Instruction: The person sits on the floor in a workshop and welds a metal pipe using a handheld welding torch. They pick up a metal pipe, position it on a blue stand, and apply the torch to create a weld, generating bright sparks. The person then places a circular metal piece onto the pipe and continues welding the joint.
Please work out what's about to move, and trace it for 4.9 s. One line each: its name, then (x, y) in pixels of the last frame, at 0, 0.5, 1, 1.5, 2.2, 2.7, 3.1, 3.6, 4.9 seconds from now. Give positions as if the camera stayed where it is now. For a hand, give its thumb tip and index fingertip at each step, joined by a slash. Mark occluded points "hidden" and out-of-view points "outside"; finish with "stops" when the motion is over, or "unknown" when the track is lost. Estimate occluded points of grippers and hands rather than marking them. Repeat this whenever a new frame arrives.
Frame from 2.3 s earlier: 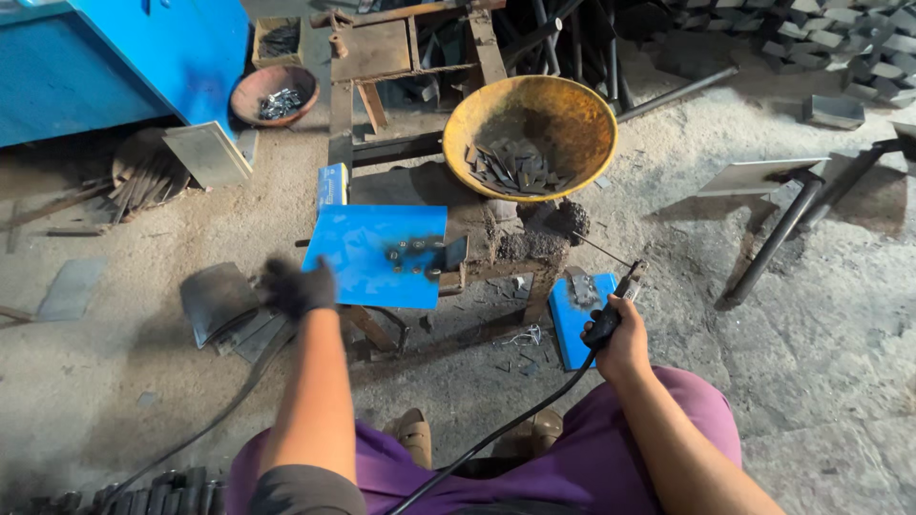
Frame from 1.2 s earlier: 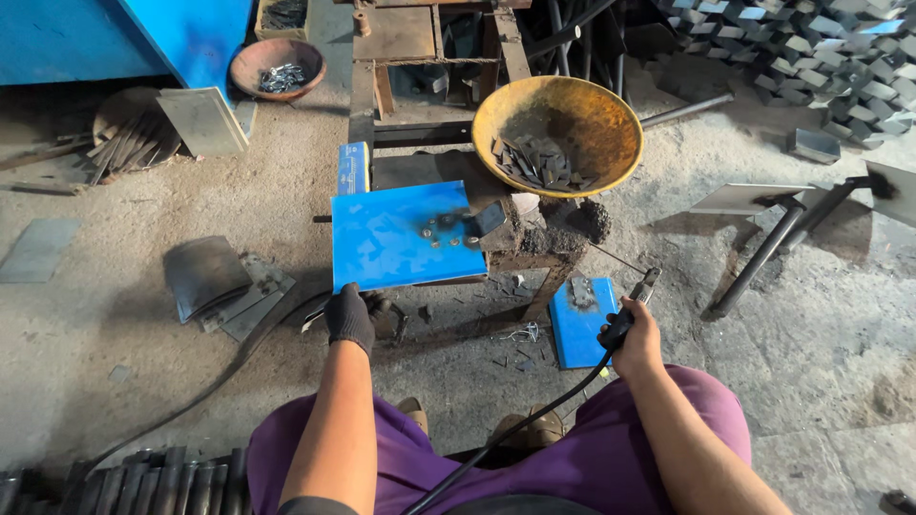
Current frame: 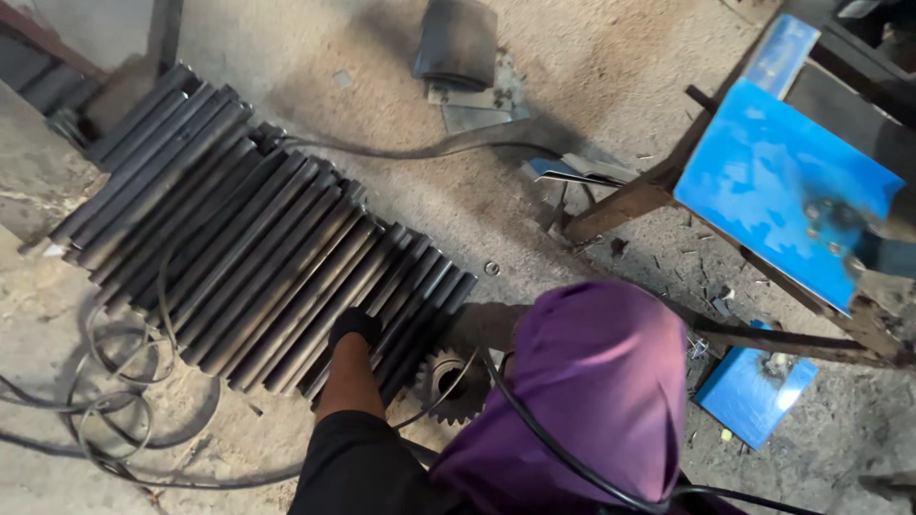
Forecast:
gray steel pipe: (309, 300) (309, 300) (309, 300) (302, 317) (285, 319) (330, 336) (488, 182) outside outside
left hand: (381, 312)/(364, 316) (351, 316)/(338, 313) (326, 302)/(321, 304) (342, 310)/(342, 308) (308, 296)/(306, 294) (367, 327)/(362, 313) (478, 179)/(479, 168) (815, 112)/(803, 93) outside
right hand: outside/(912, 440) (911, 382)/(908, 380) outside outside/(907, 350) (902, 359)/outside (905, 393)/outside (886, 434)/(913, 423) outside outside

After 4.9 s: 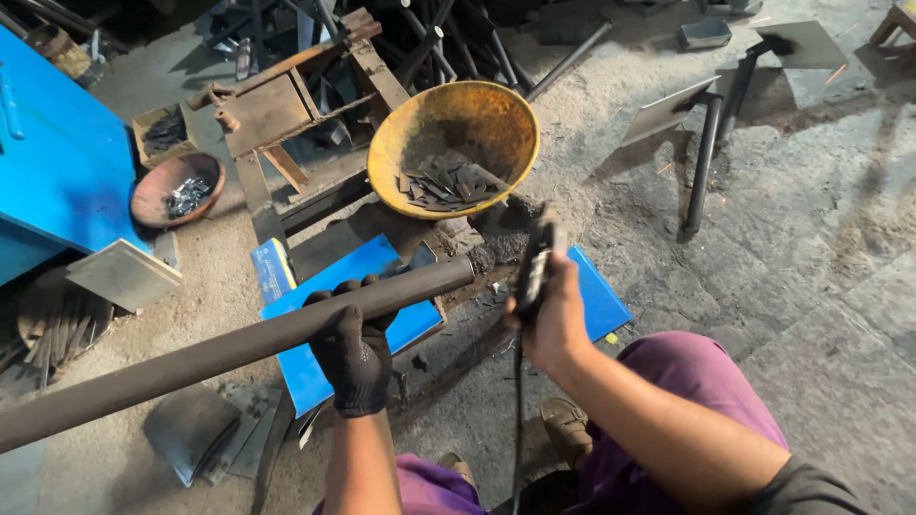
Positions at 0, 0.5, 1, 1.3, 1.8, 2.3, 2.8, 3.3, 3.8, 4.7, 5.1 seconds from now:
gray steel pipe: (243, 345) (255, 332) (285, 335) (267, 335) (271, 337) (200, 358) (281, 315) (218, 350) (239, 324) (272, 311) (273, 309)
welding electrode holder with cable: (535, 269) (510, 270) (502, 279) (491, 275) (501, 278) (545, 260) (546, 252) (541, 202) (534, 231) (530, 241) (528, 242)
left hand: (355, 311)/(328, 294) (351, 305)/(331, 288) (351, 305)/(335, 290) (354, 306)/(335, 288) (360, 306)/(341, 287) (304, 325)/(281, 334) (323, 310)/(316, 296) (337, 299)/(303, 303) (362, 290)/(305, 300) (371, 284)/(314, 296) (375, 282)/(310, 293)
right hand: (549, 251)/(517, 271) (542, 262)/(506, 277) (533, 268)/(499, 273) (518, 272)/(495, 285) (530, 270)/(498, 289) (563, 246)/(538, 269) (560, 240)/(540, 261) (531, 247)/(544, 195) (519, 273)/(532, 233) (519, 280)/(529, 238) (517, 286)/(530, 232)

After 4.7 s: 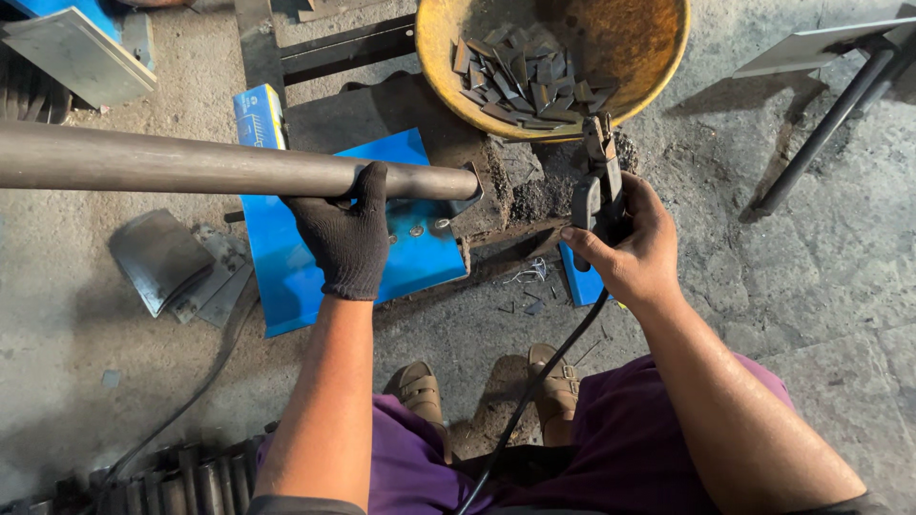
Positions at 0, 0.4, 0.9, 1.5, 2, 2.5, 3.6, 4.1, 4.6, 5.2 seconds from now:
gray steel pipe: (240, 169) (243, 166) (246, 172) (245, 175) (239, 173) (242, 173) (230, 194) (235, 183) (240, 190) (248, 189)
welding electrode holder with cable: (601, 189) (597, 189) (562, 212) (548, 219) (549, 214) (548, 221) (543, 217) (530, 211) (527, 215) (538, 216)
left hand: (380, 172)/(303, 161) (386, 169)/(298, 155) (388, 174)/(306, 160) (384, 178)/(309, 164) (385, 174)/(304, 160) (386, 179)/(335, 157) (372, 184)/(299, 172) (370, 173)/(297, 167) (368, 176)/(292, 172) (376, 178)/(301, 174)
right hand: (569, 233)/(598, 182) (562, 239)/(603, 175) (529, 267)/(572, 189) (518, 271)/(563, 188) (519, 268)/(563, 189) (517, 266)/(544, 206) (514, 276)/(556, 190) (510, 273)/(545, 188) (509, 273)/(540, 199) (514, 269)/(552, 186)

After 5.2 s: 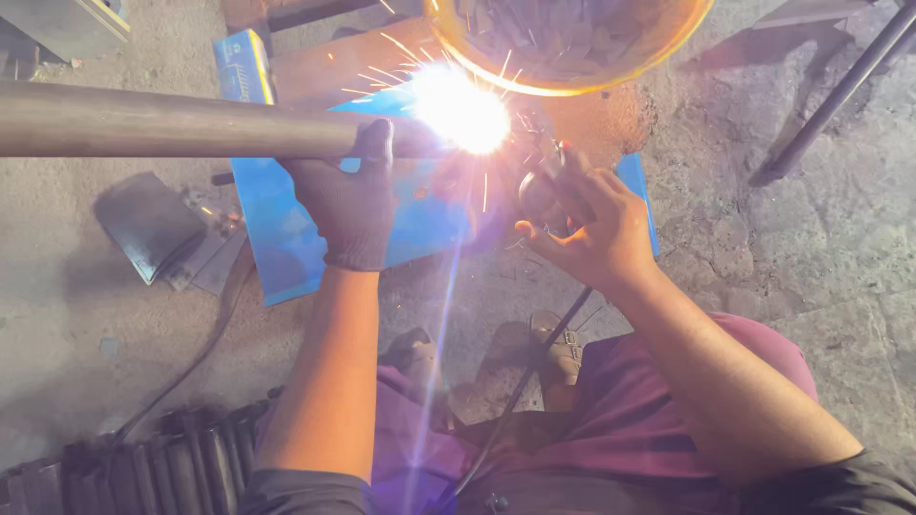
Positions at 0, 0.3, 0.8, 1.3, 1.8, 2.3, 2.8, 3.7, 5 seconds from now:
blue metal plate with bracket: (352, 195) (352, 195) (352, 195) (352, 195) (352, 195) (352, 195) (352, 195) (352, 195) (377, 25)
gray steel pipe: (240, 129) (243, 124) (246, 125) (245, 135) (241, 133) (236, 134) (236, 137) (233, 136) (138, 95)
welding electrode holder with cable: (552, 175) (562, 174) (586, 180) (532, 246) (522, 237) (522, 238) (546, 229) (631, 166) (504, 211)
left hand: (381, 125)/(299, 116) (389, 126)/(327, 117) (398, 134)/(335, 122) (378, 134)/(329, 128) (375, 138)/(320, 124) (373, 136)/(320, 125) (371, 137)/(319, 126) (325, 108)/(286, 112) (336, 105)/(307, 103)
right hand: (523, 230)/(570, 142) (532, 223)/(559, 156) (576, 216)/(597, 166) (524, 276)/(536, 226) (516, 265)/(526, 221) (516, 264)/(527, 220) (531, 252)/(548, 207) (595, 197)/(636, 135) (490, 262)/(514, 185)

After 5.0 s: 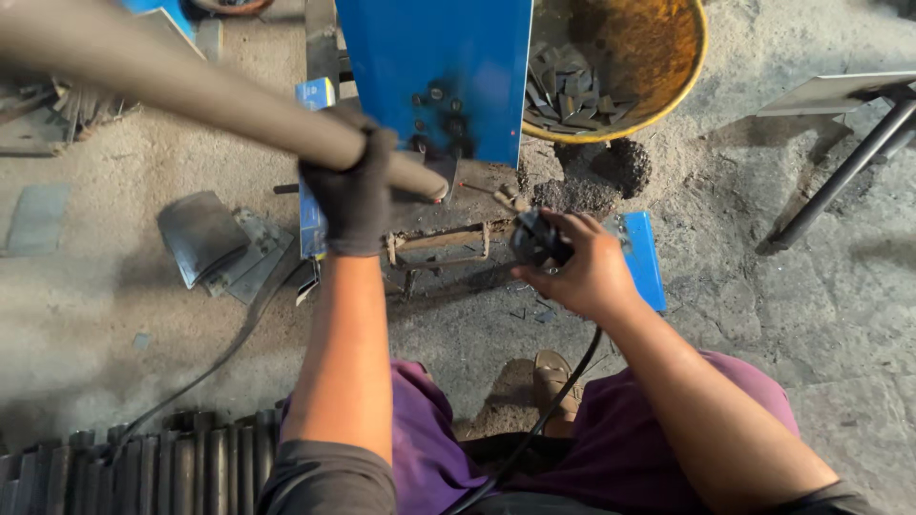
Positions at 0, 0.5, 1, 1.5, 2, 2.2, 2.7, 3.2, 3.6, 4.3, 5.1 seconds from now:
blue metal plate with bracket: (437, 60) (439, 65) (436, 76) (426, 68) (420, 67) (420, 67) (420, 64) (419, 52) (455, 19) (602, 233) (489, 281)
gray steel pipe: (236, 104) (216, 165) (212, 169) (218, 177) (221, 175) (225, 175) (231, 176) (206, 171) (170, 185) (327, 117) (502, 299)
welding electrode holder with cable: (532, 232) (499, 217) (496, 227) (499, 223) (502, 223) (501, 224) (503, 225) (530, 210) (850, 311) (827, 435) (866, 435)
left hand: (393, 124)/(369, 122) (361, 149)/(330, 148) (364, 142)/(337, 145) (354, 144)/(324, 150) (356, 156)/(318, 148) (356, 150)/(317, 145) (354, 148)/(320, 148) (364, 158)/(329, 150) (325, 162)/(285, 141) (418, 170)/(395, 151) (503, 305)/(514, 309)
right hand: (516, 278)/(544, 209) (486, 269)/(514, 202) (484, 266)/(513, 203) (483, 265)/(516, 202) (485, 264)/(515, 201) (485, 265)/(515, 202) (485, 264)/(514, 201) (509, 247)/(540, 188) (898, 309)/(832, 288) (801, 411)/(810, 422) (613, 418)/(622, 366)

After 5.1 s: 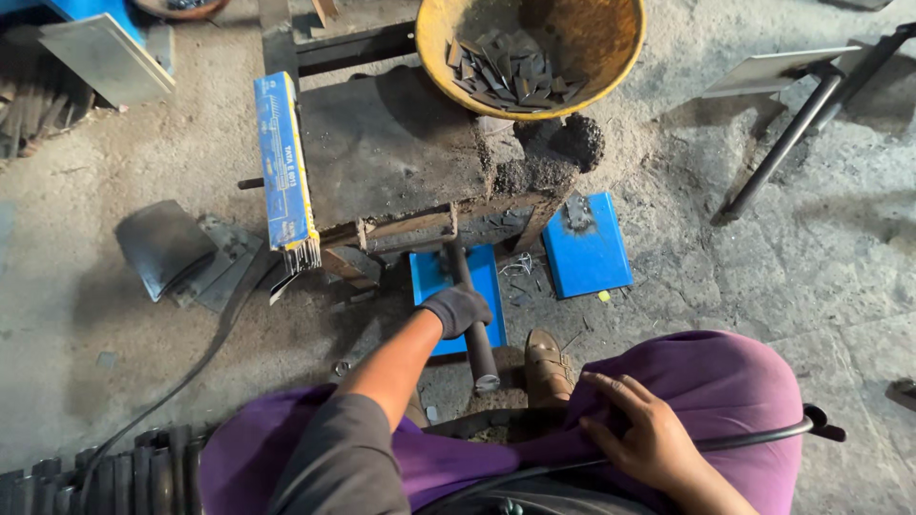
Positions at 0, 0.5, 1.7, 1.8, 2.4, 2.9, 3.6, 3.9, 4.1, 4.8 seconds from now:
blue metal plate with bracket: (457, 298) (468, 286) (476, 298) (474, 296) (476, 293) (468, 288) (471, 291) (467, 281) (462, 272) (476, 281)
gray steel pipe: (469, 315) (487, 313) (486, 300) (485, 298) (473, 291) (477, 286) (478, 289) (478, 285) (480, 278) (484, 284)
left hand: (473, 320)/(484, 322) (489, 320)/(496, 320) (518, 344)/(487, 336) (520, 345)/(486, 337) (491, 305)/(473, 296) (515, 333)/(489, 319) (460, 365)/(483, 306) (498, 340)/(517, 312) (500, 324)/(516, 310) (498, 362)/(497, 296)
right hand: (583, 425)/(587, 371) (592, 403)/(592, 350) (586, 386)/(585, 352) (585, 384)/(582, 350) (581, 370)/(581, 342) (581, 361)/(580, 336) (584, 363)/(583, 336) (589, 362)/(589, 338) (595, 364)/(597, 342) (592, 357)/(592, 332)

